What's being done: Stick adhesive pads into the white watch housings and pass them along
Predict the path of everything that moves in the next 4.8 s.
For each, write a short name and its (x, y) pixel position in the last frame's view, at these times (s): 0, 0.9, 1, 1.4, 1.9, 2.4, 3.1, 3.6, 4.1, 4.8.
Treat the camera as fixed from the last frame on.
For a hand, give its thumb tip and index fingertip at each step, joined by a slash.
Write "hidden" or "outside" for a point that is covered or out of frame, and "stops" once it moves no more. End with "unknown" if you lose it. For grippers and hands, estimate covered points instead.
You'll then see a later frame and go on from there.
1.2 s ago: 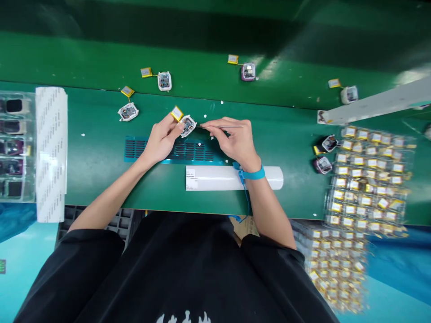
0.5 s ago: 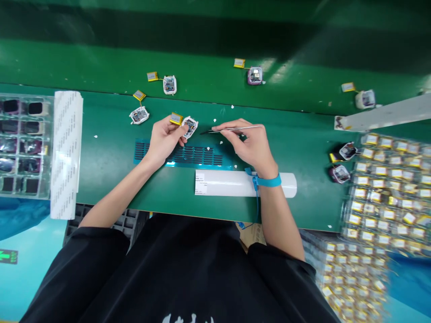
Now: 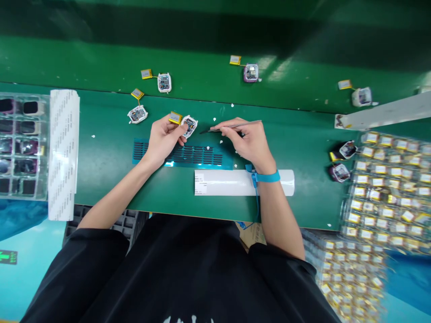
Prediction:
white watch housing with yellow battery: (189, 127) (191, 130) (191, 130) (193, 131) (193, 129) (193, 129) (193, 133) stops
metal tweezers: (232, 127) (232, 140) (232, 140) (233, 139) (230, 141) (232, 142) (232, 147) (234, 150) (230, 152) (229, 152)
left hand: (189, 126)/(186, 126) (195, 127)/(181, 133) (196, 128)/(183, 133) (198, 129)/(183, 135) (199, 127)/(187, 131) (200, 127)/(185, 133) (199, 131)/(185, 135) (199, 133)/(184, 137) (197, 134)/(183, 137) (200, 129)/(187, 136)
right hand: (220, 127)/(215, 139) (215, 138)/(203, 141) (214, 139)/(203, 141) (215, 139)/(203, 141) (211, 141)/(201, 140) (213, 141)/(201, 139) (210, 146)/(200, 142) (213, 147)/(203, 143) (209, 150)/(201, 145) (209, 151)/(199, 146)

